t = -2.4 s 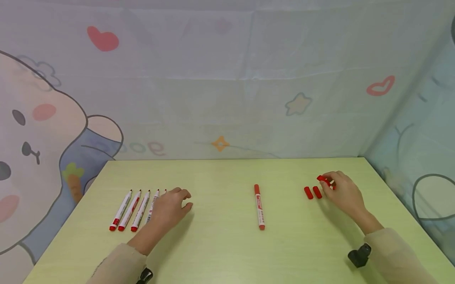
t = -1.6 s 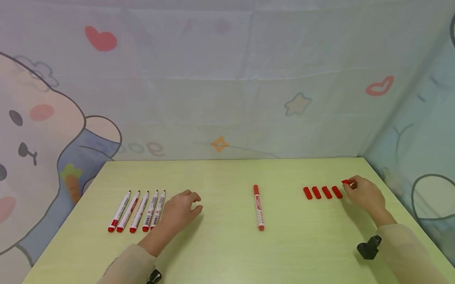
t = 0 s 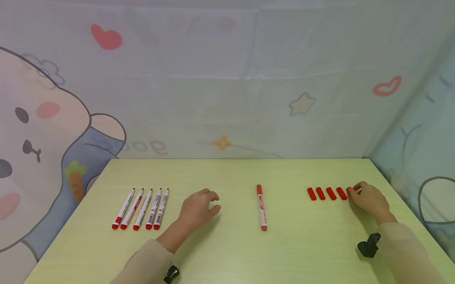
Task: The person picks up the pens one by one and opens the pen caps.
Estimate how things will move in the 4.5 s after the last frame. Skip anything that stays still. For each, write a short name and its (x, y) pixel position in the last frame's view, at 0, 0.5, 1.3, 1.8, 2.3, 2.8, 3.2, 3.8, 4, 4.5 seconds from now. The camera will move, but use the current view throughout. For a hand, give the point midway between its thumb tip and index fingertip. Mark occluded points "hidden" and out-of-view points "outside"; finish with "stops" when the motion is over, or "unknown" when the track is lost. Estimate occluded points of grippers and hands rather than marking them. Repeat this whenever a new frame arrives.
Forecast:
white marker with red label: (262, 209) (262, 209) (262, 209) (262, 209) (261, 208) (260, 206) (258, 205) (255, 203) (253, 204) (247, 202)
left hand: (218, 200) (229, 203) (247, 205) (257, 202) (260, 204) (256, 206) (253, 206) (247, 204) (246, 204) (242, 200)
right hand: (342, 188) (340, 183) (318, 180) (301, 184) (295, 184) (291, 186) (288, 187) (285, 189) (283, 189) (279, 189)

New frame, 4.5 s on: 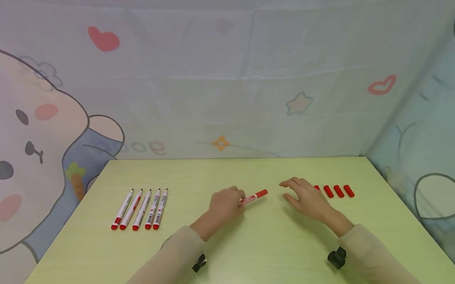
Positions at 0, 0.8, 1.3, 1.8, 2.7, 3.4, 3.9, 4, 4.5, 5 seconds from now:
white marker with red label: (246, 201) (241, 198) (238, 203) (234, 207) (233, 208) (231, 207) (216, 202) (215, 201) (211, 201) (205, 200)
red marker cap: (262, 193) (259, 194) (256, 200) (254, 205) (253, 206) (254, 206) (268, 199) stops
left hand: (241, 199) (233, 196) (229, 200) (226, 203) (223, 206) (222, 206) (209, 201) (209, 200) (206, 199) (200, 199)
right hand: (277, 188) (263, 193) (255, 198) (249, 204) (246, 205) (246, 206) (259, 199) stops

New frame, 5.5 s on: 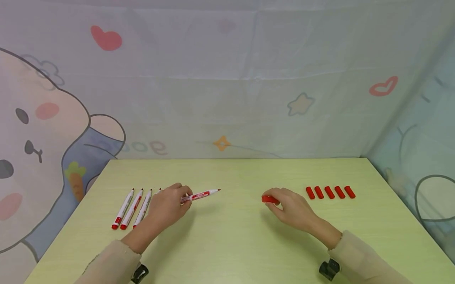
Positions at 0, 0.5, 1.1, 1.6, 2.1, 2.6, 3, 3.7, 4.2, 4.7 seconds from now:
white marker with red label: (197, 196) (188, 194) (180, 193) (179, 196) (179, 198) (177, 203) (176, 203) stops
left hand: (192, 197) (185, 195) (179, 196) (177, 201) (176, 204) (177, 204) (179, 201) (176, 205) stops

